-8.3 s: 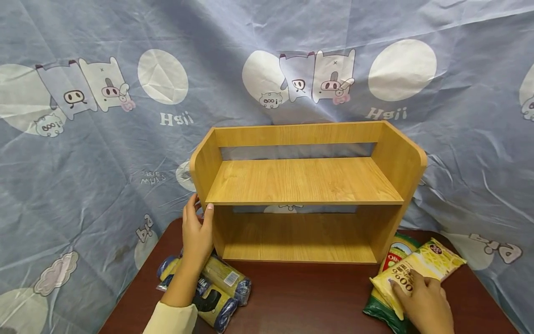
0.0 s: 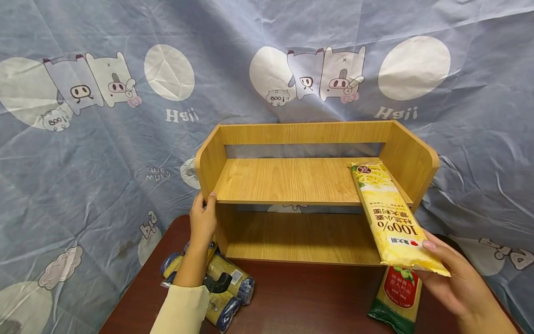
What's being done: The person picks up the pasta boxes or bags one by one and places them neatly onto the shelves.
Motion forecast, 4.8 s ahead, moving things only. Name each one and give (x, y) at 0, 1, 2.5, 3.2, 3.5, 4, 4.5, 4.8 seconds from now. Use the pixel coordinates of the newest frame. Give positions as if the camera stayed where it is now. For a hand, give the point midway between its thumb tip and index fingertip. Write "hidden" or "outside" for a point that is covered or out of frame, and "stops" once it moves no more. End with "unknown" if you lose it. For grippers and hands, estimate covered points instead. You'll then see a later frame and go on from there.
yellow pasta bag: (390, 212) (387, 201) (384, 188) stops
right hand: (425, 235) (419, 225) (414, 214) (419, 212) (422, 215) (428, 229) (430, 245) (432, 258)

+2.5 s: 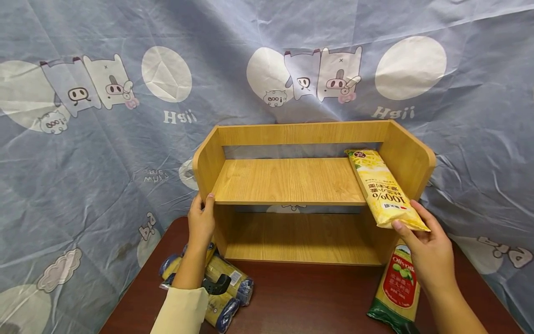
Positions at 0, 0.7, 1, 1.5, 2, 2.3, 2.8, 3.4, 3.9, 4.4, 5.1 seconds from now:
green and red Olivoila spaghetti bag: (399, 282) (399, 282) (399, 282) (399, 282) (399, 282) (399, 282) (399, 282) (399, 282) (401, 283) (402, 283) (410, 281)
right hand: (411, 213) (417, 212) (420, 214) (426, 228) (428, 244) (430, 257) (425, 278) (421, 289) (414, 297) (411, 300) (422, 287)

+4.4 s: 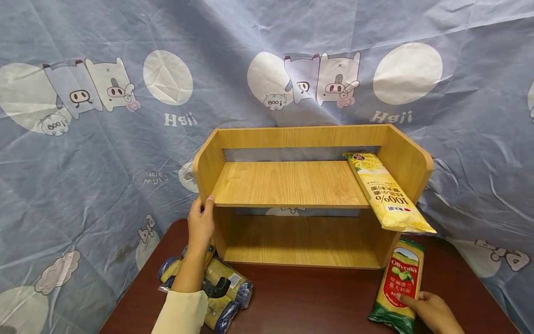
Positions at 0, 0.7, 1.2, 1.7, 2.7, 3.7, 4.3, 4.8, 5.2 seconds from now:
green and red Olivoila spaghetti bag: (400, 285) (408, 283) (408, 282) (410, 282) (419, 273) (432, 259) (445, 250) (461, 238) (475, 231)
right hand: (410, 303) (420, 290) (417, 291) (422, 291) (435, 280) (451, 270) (465, 264) (483, 255) (495, 252)

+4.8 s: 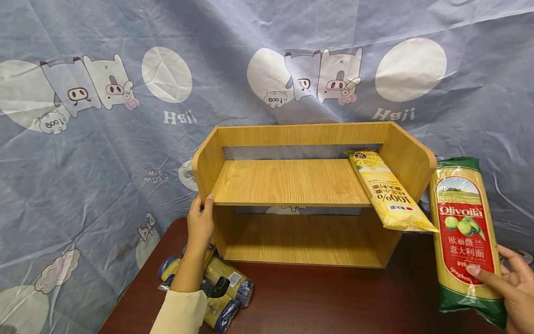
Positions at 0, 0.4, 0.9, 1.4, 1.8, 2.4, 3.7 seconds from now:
green and red Olivoila spaghetti bag: (465, 238) (479, 231) (481, 226) (440, 225) (419, 227) (391, 229) (357, 231)
right hand: (487, 254) (499, 252) (501, 249) (462, 248) (440, 249) (411, 249) (375, 242)

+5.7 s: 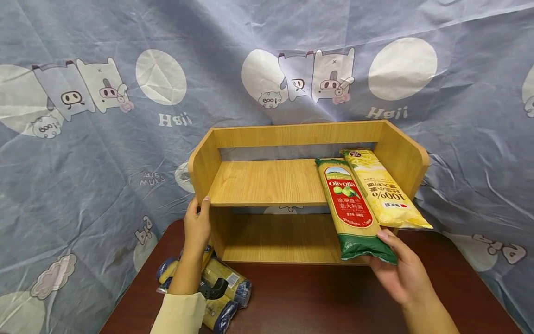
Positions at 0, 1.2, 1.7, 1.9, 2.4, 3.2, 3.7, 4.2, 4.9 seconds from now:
green and red Olivoila spaghetti bag: (351, 206) (345, 195) (345, 192) (345, 192) (345, 193) (341, 189) stops
left hand: (212, 193) (212, 193) (212, 193) (212, 193) (212, 193) (212, 193) (210, 195) (206, 212) (191, 231)
right hand: (381, 228) (370, 224) (369, 222) (372, 230) (374, 228) (366, 215) (373, 224) (392, 233) (439, 203)

